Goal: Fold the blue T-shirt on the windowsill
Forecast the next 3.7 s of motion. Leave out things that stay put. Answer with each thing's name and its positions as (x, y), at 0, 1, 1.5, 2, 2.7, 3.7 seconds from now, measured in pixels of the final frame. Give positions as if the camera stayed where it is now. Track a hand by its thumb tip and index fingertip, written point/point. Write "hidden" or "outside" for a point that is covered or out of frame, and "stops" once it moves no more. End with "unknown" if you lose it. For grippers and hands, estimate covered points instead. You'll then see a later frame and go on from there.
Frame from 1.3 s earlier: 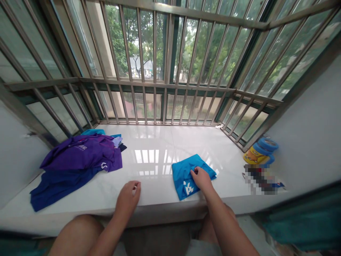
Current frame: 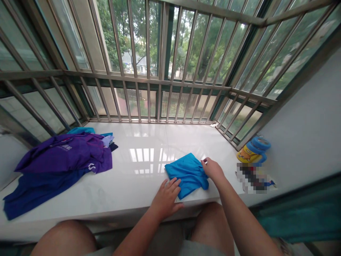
bright blue T-shirt: (187, 175) (172, 182) (173, 184) (174, 184) (174, 184) (218, 152)
left hand: (183, 205)/(182, 191) (154, 211)/(161, 200) (158, 215)/(165, 206) (164, 185)/(169, 176) (144, 177)/(143, 168) (141, 179)/(138, 171)
right hand: (201, 161)/(203, 163) (184, 156)/(184, 157) (190, 169)/(190, 168) (173, 172)/(172, 164) (158, 199)/(156, 182) (195, 169)/(197, 164)

